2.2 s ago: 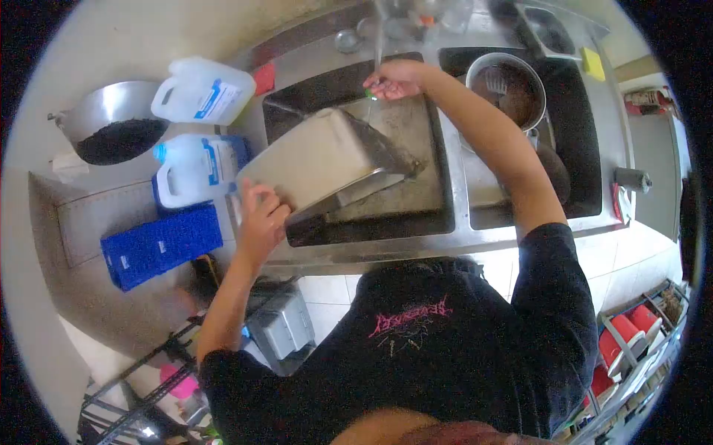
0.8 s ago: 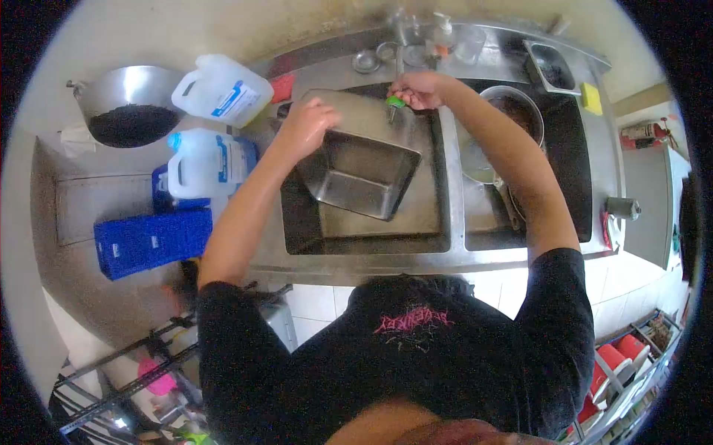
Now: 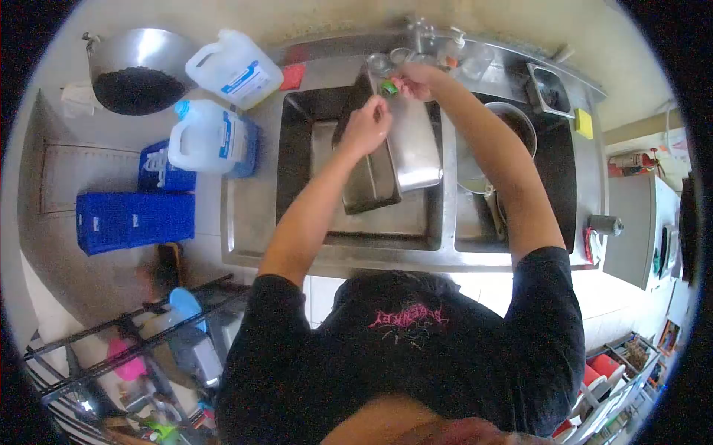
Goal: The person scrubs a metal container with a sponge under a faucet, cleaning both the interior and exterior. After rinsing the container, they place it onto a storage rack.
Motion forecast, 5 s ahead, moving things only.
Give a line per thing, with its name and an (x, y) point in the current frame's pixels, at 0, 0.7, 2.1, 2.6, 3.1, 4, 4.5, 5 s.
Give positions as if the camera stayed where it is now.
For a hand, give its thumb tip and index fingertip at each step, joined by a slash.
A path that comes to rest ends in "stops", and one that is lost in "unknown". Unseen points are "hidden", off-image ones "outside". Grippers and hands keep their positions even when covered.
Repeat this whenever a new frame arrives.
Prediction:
large rectangular steel container: (388, 142) (353, 149) (314, 170) (308, 178) (317, 180) (290, 169) (281, 170) (279, 188)
metal faucet with green nozzle: (403, 61) (401, 62) (413, 70) (412, 74) (413, 75) (419, 73) stops
left hand: (381, 115)/(382, 108) (336, 115)/(335, 112) (231, 180)/(232, 190) (233, 179)/(244, 185) (242, 185)/(249, 196) (205, 210)/(209, 218) (202, 214)/(202, 226) (206, 226)/(218, 241)
right hand: (392, 75)/(390, 78) (386, 77)/(389, 81) (400, 111)/(402, 119) (395, 109)/(392, 115) (397, 110)/(396, 115) (420, 117)/(410, 114) (401, 132)/(398, 133) (435, 22)/(434, 31)

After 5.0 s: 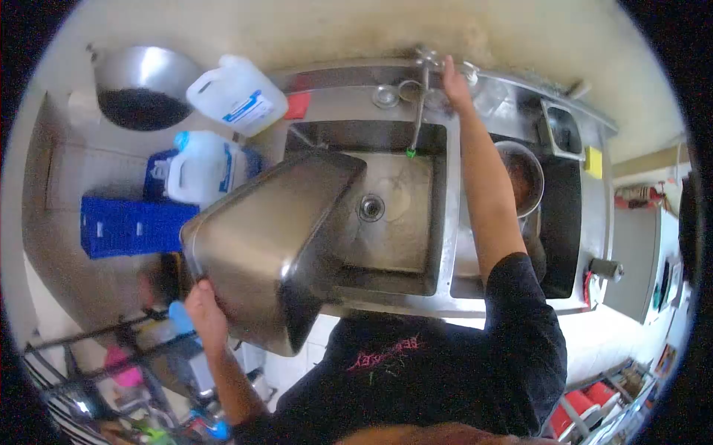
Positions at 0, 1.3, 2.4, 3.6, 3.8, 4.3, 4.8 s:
large rectangular steel container: (273, 245) (302, 348) (267, 373) (320, 350) (337, 370) (320, 385) (275, 403)
left hand: (202, 280)/(214, 293) (258, 398)/(270, 374) (233, 419)/(248, 400) (280, 406)/(290, 382) (304, 400)/(320, 384) (301, 401)/(318, 390) (264, 430)/(269, 422)
right hand: (447, 57)/(446, 65) (348, 347)/(332, 340) (438, 109)/(439, 98) (390, 334)/(394, 319) (390, 366)/(396, 350) (364, 391)/(374, 377) (317, 397)/(328, 386)

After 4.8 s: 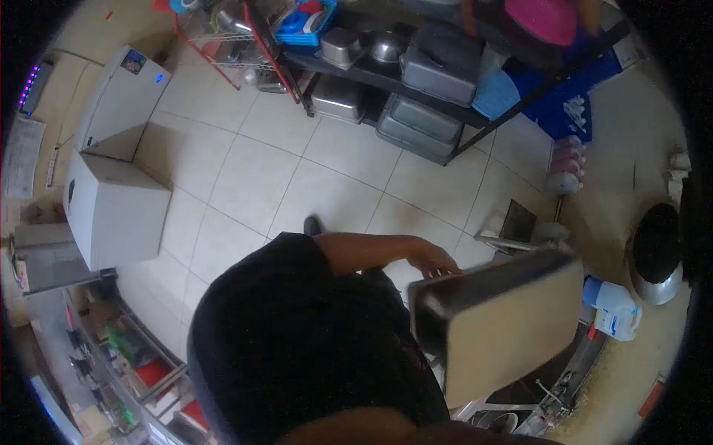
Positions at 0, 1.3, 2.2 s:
large rectangular steel container: (499, 323) (347, 109) (341, 95)
left hand: (455, 276)/(457, 280) (323, 101)/(324, 99) (332, 93)/(331, 89)
right hand: (472, 348)/(466, 345) (373, 109)/(371, 118) (353, 98)/(360, 102)

